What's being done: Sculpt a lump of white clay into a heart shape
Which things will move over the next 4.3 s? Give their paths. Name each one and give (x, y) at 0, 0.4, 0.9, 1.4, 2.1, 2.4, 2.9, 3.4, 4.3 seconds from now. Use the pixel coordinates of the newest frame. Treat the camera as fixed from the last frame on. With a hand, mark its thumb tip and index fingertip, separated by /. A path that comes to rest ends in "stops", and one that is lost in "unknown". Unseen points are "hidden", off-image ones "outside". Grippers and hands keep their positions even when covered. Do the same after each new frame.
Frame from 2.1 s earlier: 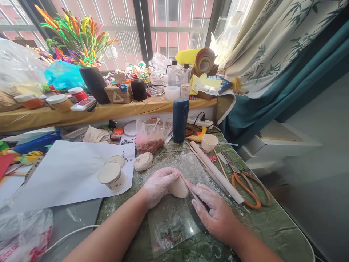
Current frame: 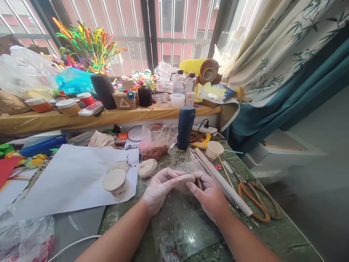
flat heart-shaped piece of white clay: (184, 181) (188, 189) (175, 177) (171, 173) stops
thin wooden sculpting tool: (200, 182) (201, 173) (203, 163) (185, 185) (182, 191) (181, 191) (184, 191) (181, 193) (181, 194)
left hand: (178, 179)/(177, 180) (191, 200)/(195, 184) (179, 175)/(181, 166) (174, 169)/(174, 159) (175, 169)/(172, 159) (175, 170)/(173, 160) (171, 169)/(176, 161) stops
right hand: (188, 182)/(187, 180) (185, 194)/(179, 192) (202, 173)/(198, 157) (184, 184)/(179, 192) (182, 185)/(176, 197) (182, 185)/(177, 197) (183, 184)/(179, 193) (179, 187)/(178, 197) (176, 189)/(180, 199)

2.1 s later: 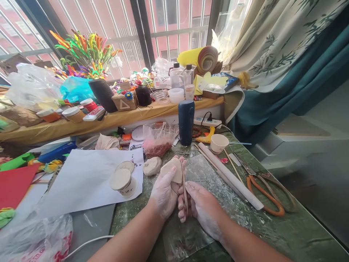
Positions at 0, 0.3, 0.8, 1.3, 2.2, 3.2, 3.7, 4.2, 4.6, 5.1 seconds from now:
flat heart-shaped piece of white clay: (172, 171) (172, 171) (173, 172) (173, 173) (173, 172) (170, 169) (171, 168) (177, 172) (178, 174) (186, 185)
thin wooden sculpting tool: (184, 188) (184, 188) (186, 188) (184, 190) (184, 191) (184, 188) (185, 187) (196, 179) (207, 173) (207, 183)
left hand: (176, 166)/(174, 157) (176, 167)/(175, 157) (173, 166)/(178, 158) (173, 167)/(175, 159) (173, 166)/(176, 158) (179, 170)/(175, 160) (182, 172)/(177, 161) (171, 164)/(182, 162) (165, 162)/(185, 164) (170, 165)/(199, 171)
right hand: (184, 181)/(180, 194) (183, 182)/(181, 194) (184, 180)/(183, 190) (181, 184)/(181, 194) (178, 186)/(183, 195) (181, 183)/(182, 192) (181, 183)/(185, 194) (191, 174)/(191, 167) (200, 168)/(201, 164) (197, 184)/(191, 175)

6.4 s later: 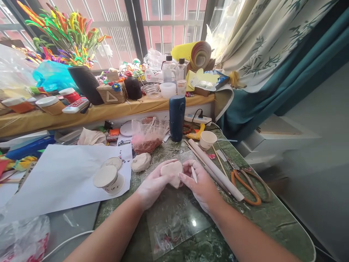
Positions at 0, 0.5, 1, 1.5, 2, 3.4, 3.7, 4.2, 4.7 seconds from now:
flat heart-shaped piece of white clay: (172, 173) (172, 182) (174, 189) (174, 190) (175, 191) (170, 183) stops
thin wooden sculpting tool: (193, 170) (190, 171) (186, 179) (185, 177) (200, 162) (183, 183) (180, 188) (179, 188) (180, 185)
left hand: (176, 173)/(176, 161) (172, 198)/(175, 175) (168, 195)/(172, 179) (169, 198)/(175, 179) (178, 212)/(182, 181) (178, 203)/(173, 164) (178, 202)/(174, 164) (173, 199)/(172, 169) (173, 199)/(173, 171)
right hand: (179, 174)/(183, 167) (182, 178)/(185, 176) (183, 203)/(176, 183) (182, 205)/(175, 184) (192, 159)/(188, 159) (191, 193)/(189, 178) (183, 201)/(182, 181) (182, 202)/(176, 181) (185, 199)/(180, 179)

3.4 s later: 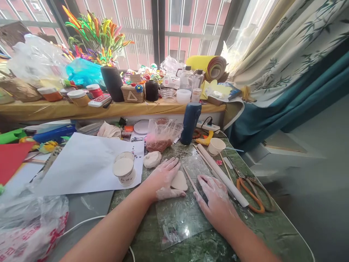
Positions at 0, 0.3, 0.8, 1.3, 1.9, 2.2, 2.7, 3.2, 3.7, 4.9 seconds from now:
left hand: (187, 200)/(182, 164) (187, 199)/(184, 164) (181, 196)/(182, 169) (182, 196)/(183, 170) (182, 195)/(182, 170) (182, 199)/(181, 171) (182, 197)/(182, 170) (182, 196)/(182, 169) (182, 195)/(182, 169) (184, 191)/(185, 169)
right hand: (199, 193)/(197, 179) (191, 199)/(190, 181) (190, 200)/(185, 180) (193, 197)/(188, 179) (191, 200)/(185, 180) (191, 199)/(184, 183) (203, 191)/(194, 185) (195, 200)/(185, 184) (195, 201)/(185, 183) (193, 196)/(185, 188)

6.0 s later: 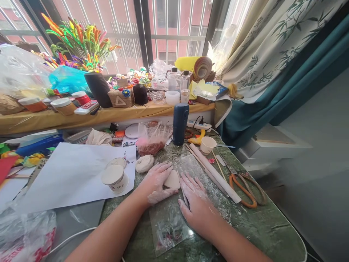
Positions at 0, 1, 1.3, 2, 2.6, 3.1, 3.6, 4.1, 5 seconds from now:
flat heart-shaped piece of white clay: (172, 180) (172, 180) (171, 180) (173, 178) (185, 183) (187, 191) (182, 187) (180, 187) (174, 186)
thin wooden sculpting tool: (182, 188) (183, 188) (181, 193) (192, 183) hidden hidden hidden hidden (190, 182)
left hand: (177, 194)/(176, 168) (177, 194)/(177, 168) (177, 192)/(177, 169) (179, 190)/(173, 165) (188, 206)/(186, 166) (190, 217)/(190, 174) (190, 213)/(184, 163) (188, 205)/(184, 163) (179, 207)/(181, 173)
right hand: (182, 201)/(179, 178) (184, 202)/(179, 179) (183, 205)/(173, 181) (182, 190)/(181, 175) (194, 180)/(190, 184) (193, 188)/(185, 184) (188, 190)/(183, 195) (185, 195)/(180, 193) (192, 189)/(187, 185)

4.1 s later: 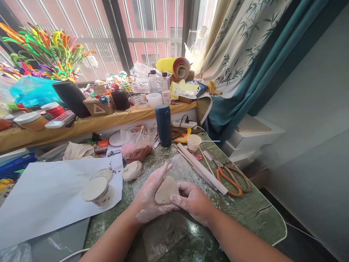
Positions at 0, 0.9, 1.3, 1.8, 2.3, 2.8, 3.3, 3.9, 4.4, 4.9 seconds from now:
flat heart-shaped piece of white clay: (167, 191) (163, 191) stops
thin wooden sculpting tool: hidden (179, 184) (172, 182) (171, 183) (173, 185) (177, 181) (174, 179) (186, 176) (174, 166) (171, 169)
left hand: (177, 208)/(168, 166) (170, 211)/(170, 176) (169, 205)/(168, 177) (168, 203)/(168, 179) (169, 205)/(168, 179) (171, 206)/(170, 179) (166, 205)/(164, 172) (163, 195)/(165, 174) (169, 195)/(168, 173) (170, 196)/(168, 168)
right hand: (171, 198)/(169, 197) (182, 190)/(176, 187) (176, 195)/(167, 182) (176, 204)/(170, 184) (180, 204)/(169, 183) (184, 186)/(175, 180) (188, 183)/(179, 181) (193, 173)/(192, 172) (172, 171)/(174, 178) (169, 171)/(167, 174)

